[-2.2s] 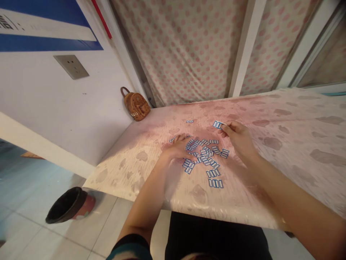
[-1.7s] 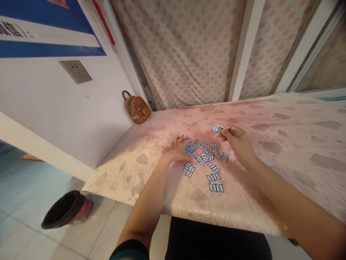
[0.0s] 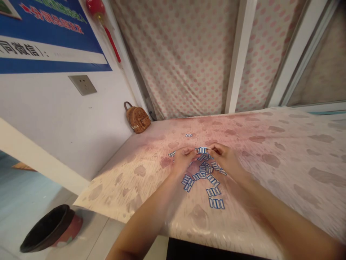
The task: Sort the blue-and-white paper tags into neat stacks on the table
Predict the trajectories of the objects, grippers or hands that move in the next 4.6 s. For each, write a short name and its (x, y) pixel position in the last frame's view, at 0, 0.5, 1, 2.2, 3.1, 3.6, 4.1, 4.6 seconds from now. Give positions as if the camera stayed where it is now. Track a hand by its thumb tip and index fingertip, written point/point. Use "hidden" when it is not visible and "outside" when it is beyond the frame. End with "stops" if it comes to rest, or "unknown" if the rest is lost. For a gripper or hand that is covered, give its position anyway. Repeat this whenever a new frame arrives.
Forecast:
small stack of blue-and-white tags: (203, 150) (203, 151) (204, 150) (211, 144) (201, 154) (186, 139) stops
left hand: (200, 150)/(198, 151) (203, 151)/(202, 151) (203, 150)/(202, 151) (194, 164)/(195, 161) (197, 152)/(196, 154) (182, 139)/(182, 141) (187, 139)/(184, 139) (186, 140)/(182, 140)
right hand: (208, 150)/(208, 154) (207, 151)/(207, 155) (207, 151)/(208, 150) (215, 144)/(216, 148) (205, 153)/(206, 157) (213, 147)/(212, 152) (212, 147)/(210, 152) (210, 150)/(209, 154)

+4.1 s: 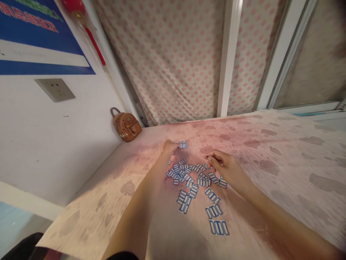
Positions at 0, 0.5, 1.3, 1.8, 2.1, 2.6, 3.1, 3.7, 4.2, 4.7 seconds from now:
small stack of blue-and-white tags: (212, 196) (212, 196) (212, 196) (213, 195) (208, 174) (215, 151) (221, 145) (205, 159) stops
blue-and-white paper tag: (223, 183) (223, 183) (223, 183) (223, 183) (223, 183) (223, 183) (220, 172) (202, 161) hidden hidden
left hand: (181, 146)/(177, 146) (180, 147)/(176, 147) (212, 195)/(210, 187) (210, 194)/(210, 190) (209, 175)/(202, 175) (211, 171)/(208, 171) (218, 171)/(215, 170) (202, 160)/(201, 159) (205, 158)/(203, 159) (205, 158)/(204, 158)
right hand: (209, 157)/(207, 162) (206, 160)/(206, 164) (217, 151)/(215, 154) (217, 153)/(215, 156) (207, 158)/(208, 163) (216, 148)/(219, 152) (225, 144)/(227, 147) (207, 158)/(211, 161) (209, 156)/(212, 160) (210, 156)/(212, 160)

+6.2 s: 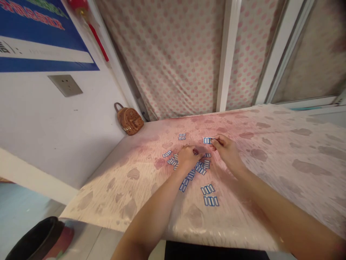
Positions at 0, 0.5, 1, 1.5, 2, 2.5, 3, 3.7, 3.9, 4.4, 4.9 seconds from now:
small stack of blue-and-white tags: (208, 141) (210, 140) (209, 140) (209, 140) (205, 142) (199, 150) (201, 147) (200, 147) (209, 141) (208, 140) (205, 144)
blue-and-white paper tag: (208, 189) (208, 189) (208, 189) (209, 190) (199, 160) (196, 152) hidden hidden hidden hidden hidden
blue-and-white paper tag: (211, 201) (211, 201) (211, 201) (211, 201) (211, 201) (211, 201) (211, 201) (211, 201) (211, 201) (212, 202) (198, 153)
left hand: (203, 154)/(199, 153) (197, 151)/(196, 151) (192, 159)/(189, 158) (210, 193)/(210, 188) (201, 157)/(199, 158) (194, 146)/(197, 145) (201, 148)/(200, 150) (200, 147)/(199, 150) (216, 182)/(210, 177) (216, 206)/(212, 197) (200, 151)/(195, 155)
right hand: (212, 140)/(212, 144) (213, 139)/(214, 143) (213, 138)/(214, 142) (213, 138)/(214, 142) (207, 142)/(209, 145) (201, 149)/(203, 152) (204, 146)/(205, 149) (203, 146)/(204, 148) (212, 140)/(213, 142) (212, 139)/(213, 142) (207, 142)/(208, 146)

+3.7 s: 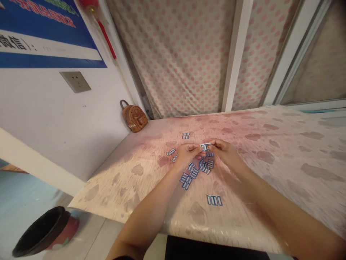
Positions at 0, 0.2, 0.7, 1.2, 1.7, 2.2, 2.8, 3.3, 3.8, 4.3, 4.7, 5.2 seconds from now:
small stack of blue-and-white tags: (205, 147) (214, 140) (213, 140) (209, 144) (204, 149) (205, 149) (207, 147) (205, 148) (205, 146) stops
blue-and-white paper tag: (215, 201) (215, 201) (215, 202) (202, 152) (202, 151) hidden hidden hidden hidden hidden hidden hidden
left hand: (205, 146)/(203, 150) (220, 182)/(214, 176) (219, 205)/(215, 196) (204, 150)/(199, 154) (199, 150)/(198, 155) (205, 146)/(203, 152) (207, 149)/(200, 152) (205, 149)/(200, 149) (204, 147)/(199, 149) (204, 146)/(200, 149) stops
right hand: (208, 146)/(208, 148) (217, 140)/(218, 142) (217, 139)/(218, 142) (212, 142)/(213, 145) (206, 149)/(208, 151) (207, 148)/(208, 150) (210, 146)/(210, 148) (206, 147)/(207, 149) (207, 146)/(206, 146) (206, 150)/(201, 145) (207, 147)/(204, 149) (206, 145)/(207, 152)

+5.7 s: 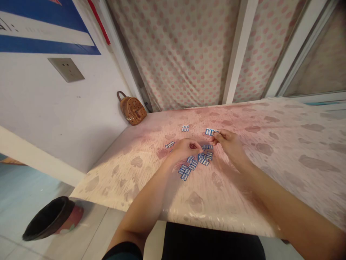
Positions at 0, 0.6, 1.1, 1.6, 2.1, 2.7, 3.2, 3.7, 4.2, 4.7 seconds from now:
left hand: (205, 151)/(202, 151) (202, 156)/(200, 155) (205, 161)/(199, 162) (187, 146)/(187, 147) (180, 150)/(183, 151) (180, 147)/(182, 151) (179, 146)/(181, 149) (183, 148)/(184, 148) (183, 155)/(185, 152) (194, 172)/(193, 163)

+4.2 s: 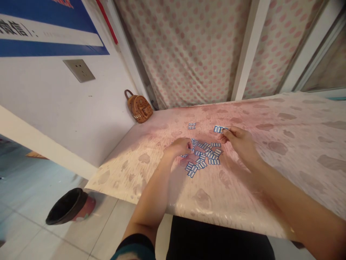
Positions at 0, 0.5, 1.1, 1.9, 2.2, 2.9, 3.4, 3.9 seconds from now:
small stack of blue-and-white tags: (219, 129) (220, 129) (219, 130) (214, 134) (213, 135) (206, 143) (209, 138) (210, 138)
blue-and-white paper tag: hidden hidden hidden (196, 148) (196, 147) (203, 143) hidden hidden
left hand: (190, 152)/(191, 149) (201, 169)/(200, 160) (195, 154)/(195, 154) (193, 146)/(197, 146) (191, 146)/(198, 142) (206, 138)/(203, 138) (208, 138)/(206, 141) (211, 138)/(210, 141)
right hand: (222, 128)/(222, 136) (222, 129)/(222, 136) (222, 130)/(222, 137) (218, 135)/(217, 141) (216, 136)/(216, 141) (207, 143)/(207, 148) (214, 137)/(212, 142) (215, 137)/(213, 142)

